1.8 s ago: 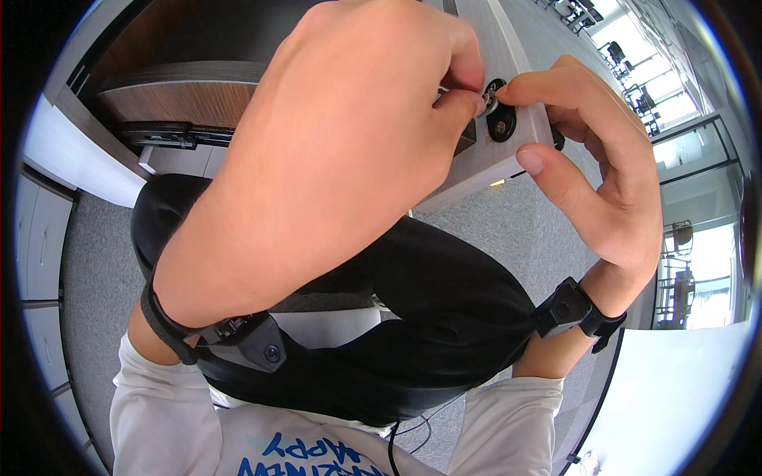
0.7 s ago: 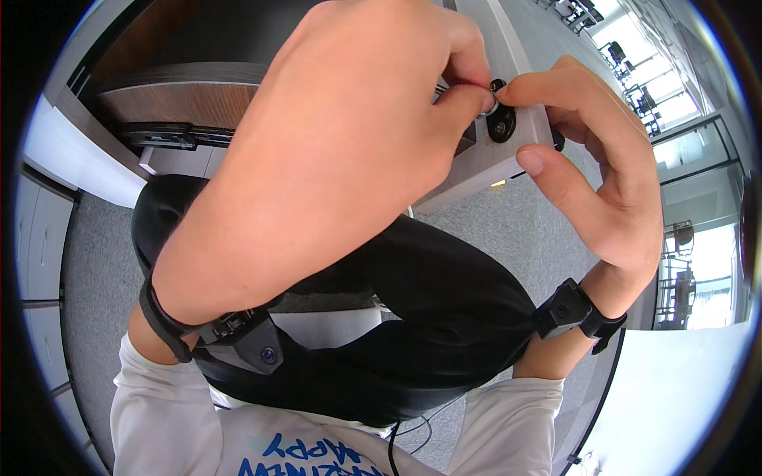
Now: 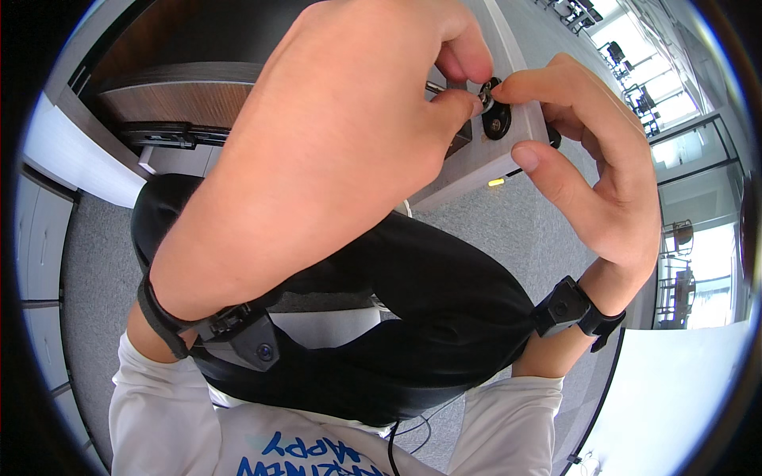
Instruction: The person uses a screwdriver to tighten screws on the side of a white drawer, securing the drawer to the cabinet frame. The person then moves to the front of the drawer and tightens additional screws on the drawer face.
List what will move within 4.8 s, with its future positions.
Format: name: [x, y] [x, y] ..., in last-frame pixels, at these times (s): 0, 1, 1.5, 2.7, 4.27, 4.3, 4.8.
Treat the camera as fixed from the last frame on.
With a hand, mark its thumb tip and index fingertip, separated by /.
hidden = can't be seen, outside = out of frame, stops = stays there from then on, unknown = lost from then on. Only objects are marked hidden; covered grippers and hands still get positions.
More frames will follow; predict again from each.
silver lock cam with pin: [479, 101] [479, 105] [477, 105] hidden [471, 117] [471, 120] [471, 124]
left hand: [468, 101]/[472, 86] [460, 99]/[458, 91] [454, 99]/[453, 91] [457, 115]/[460, 99] [444, 118]/[453, 105] [442, 127]/[450, 113] [441, 115]/[457, 108]
right hand: [528, 156]/[503, 98] [528, 158]/[503, 98] [521, 154]/[496, 94] [523, 152]/[496, 93] [515, 160]/[497, 97] [514, 163]/[496, 100] [492, 177]/[492, 108]

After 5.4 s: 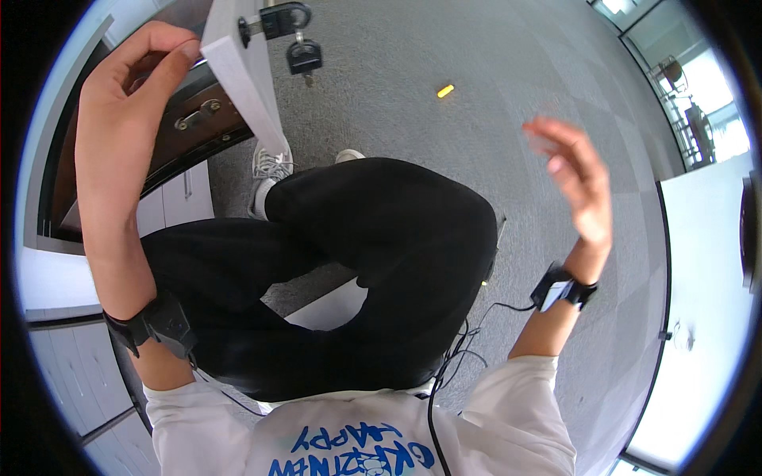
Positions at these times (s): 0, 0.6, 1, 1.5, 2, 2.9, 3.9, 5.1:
black and yellow screwdriver: hidden hidden [575, 204] [135, 203] [117, 142] [113, 124] [127, 125] [131, 127]
silver lock cam with pin: [171, 58] [166, 79] stops
left hand: [185, 55]/[187, 57] [109, 151]/[110, 127] [204, 385]/[163, 331] [171, 302]/[122, 214] [96, 222]/[78, 177] [71, 200]/[69, 157] [74, 198]/[72, 151] [80, 198]/[77, 154]
right hand: [545, 161]/[537, 124] [474, 260]/[494, 257] [545, 236]/[548, 216] [223, 293]/[185, 237] outside outside [298, 25]/outside [301, 27]/outside

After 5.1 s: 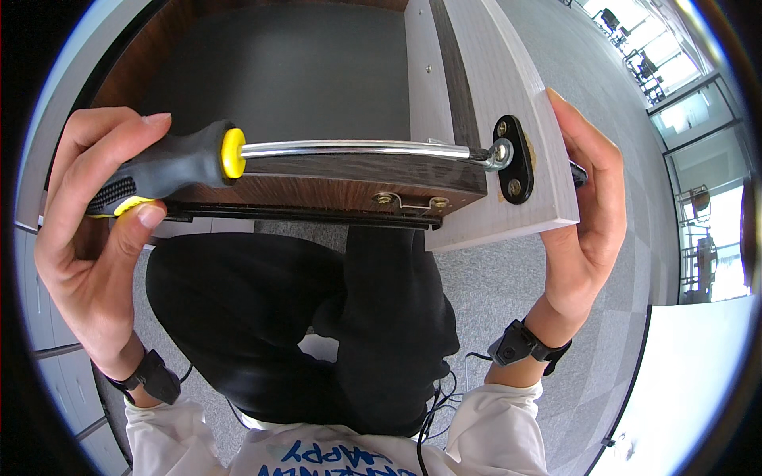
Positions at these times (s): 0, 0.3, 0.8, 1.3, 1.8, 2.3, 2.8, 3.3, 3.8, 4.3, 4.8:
black and yellow screwdriver: [256, 151] [260, 143] [256, 139] [264, 122] [265, 119] [244, 125] [246, 135] [248, 130] [235, 120] [225, 116] [235, 119]
silver lock cam with pin: [482, 161] [482, 161] [482, 161] [482, 161] [482, 161] [482, 161] [482, 161] [452, 151] [443, 141] [452, 141] [455, 144]
left hand: [148, 208]/[158, 145] [146, 202]/[158, 140] [150, 203]/[160, 137] [146, 144]/[188, 107] [173, 153]/[172, 103] [147, 179]/[152, 98] [160, 165]/[173, 107] [144, 150]/[165, 112] [142, 157]/[164, 112] [151, 166]/[152, 101] [128, 135]/[166, 100]
right hand: [531, 219]/[544, 111] [532, 216]/[547, 112] [528, 206]/[544, 104] [536, 193]/[534, 114] [541, 179]/[525, 118] [548, 201]/[531, 114] [489, 221]/[525, 108] [477, 166]/[472, 149] [468, 150]/[454, 135] [470, 151]/[456, 132] [482, 160]/[468, 135]

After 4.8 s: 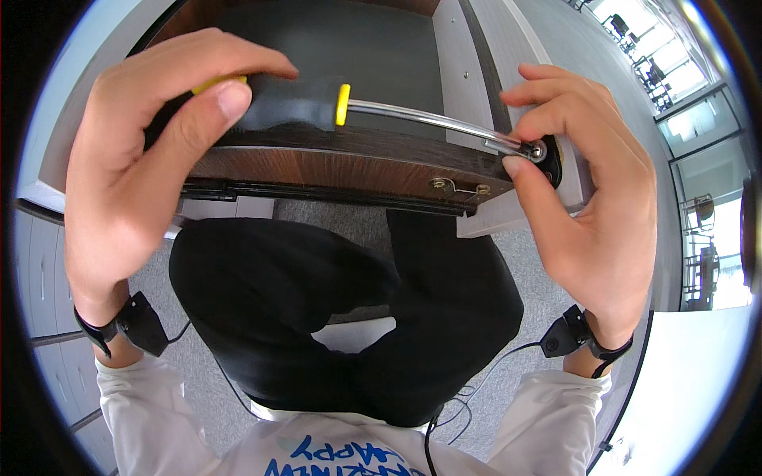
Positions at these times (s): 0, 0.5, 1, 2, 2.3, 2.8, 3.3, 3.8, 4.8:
black and yellow screwdriver: [344, 105] [347, 107] [359, 96] [365, 109] [360, 112] [344, 120] [344, 115] [352, 106] [319, 161]
silver lock cam with pin: [517, 150] [516, 150] [520, 147] [528, 148] [525, 150] [512, 149] [513, 146] [521, 140] [496, 148]
left hand: [225, 100]/[260, 74] [202, 136]/[240, 70] [206, 112]/[229, 65] [234, 142]/[246, 80] [239, 142]/[239, 89] [201, 164]/[237, 101] [247, 153]/[262, 87] [255, 162]/[245, 80] [232, 204]/[211, 131]
right hand: [538, 164]/[537, 146] [521, 156]/[520, 141] [526, 160]/[521, 144] [534, 159]/[534, 145] [528, 160]/[531, 145] [517, 160]/[513, 145] [517, 156]/[516, 141] [532, 149]/[528, 135] [533, 188]/[527, 117]

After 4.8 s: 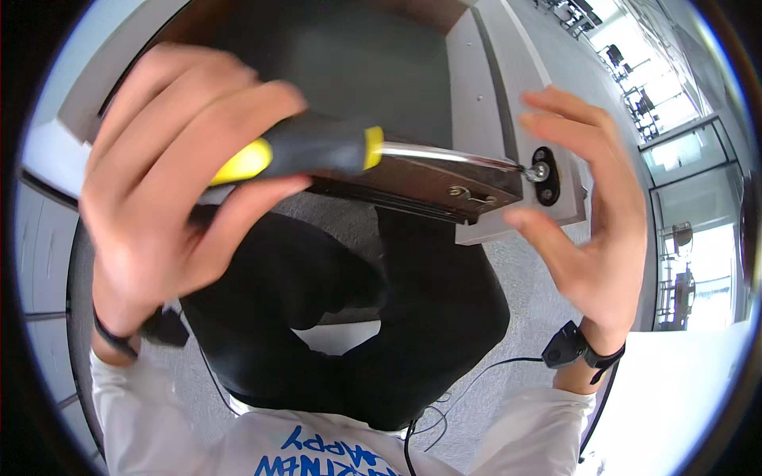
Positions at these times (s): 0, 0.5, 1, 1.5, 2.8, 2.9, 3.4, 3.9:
black and yellow screwdriver: [373, 148] [297, 262] [351, 299] [356, 266] [358, 108] [357, 106] [361, 87] [338, 90]
bunch of black-headed keys: hidden [561, 224] [579, 226] [590, 192] [582, 186] [585, 185] [579, 183] [572, 178]
left hand: [276, 177]/[277, 100] [258, 294]/[232, 226] [314, 320]/[302, 268] [309, 299]/[288, 229] [293, 140]/[294, 61] [287, 139]/[294, 61] [277, 86]/[298, 54] [266, 81]/[278, 61]
right hand: [535, 194]/[540, 136] [570, 164]/[556, 166] [581, 165]/[559, 170] [555, 194]/[574, 161] [566, 189]/[568, 165] [568, 187]/[569, 164] [563, 184]/[559, 164] [555, 181]/[553, 160]

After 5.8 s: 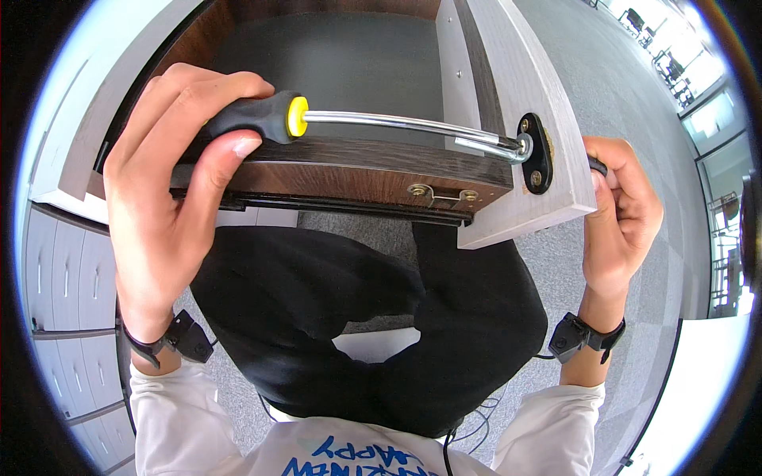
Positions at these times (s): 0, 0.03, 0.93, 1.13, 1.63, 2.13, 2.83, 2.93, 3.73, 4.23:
black and yellow screwdriver: [310, 117] [311, 117] [319, 117] [320, 119] [324, 123] [222, 239] [400, 392] [407, 386] [490, 324] [557, 319]
bunch of black-headed keys: [596, 165] [597, 166] [606, 172] [604, 173] [601, 175] [599, 172] hidden hidden [622, 170] [622, 170]
left hand: [226, 135]/[240, 96] [228, 135]/[242, 95] [265, 137]/[248, 92] [269, 140]/[254, 92] [267, 141]/[263, 96] [210, 261]/[171, 213] [363, 395]/[363, 367] [367, 392]/[370, 362] [439, 350]/[458, 312] [464, 253]/[443, 196]
right hand: [579, 166]/[566, 152] [579, 166]/[566, 151] [583, 170]/[573, 155] [580, 170]/[571, 157] [577, 171]/[567, 157] [578, 175]/[562, 155] [571, 271]/[569, 208] [553, 217]/[542, 159] [435, 371]/[476, 299] [494, 345]/[535, 286]

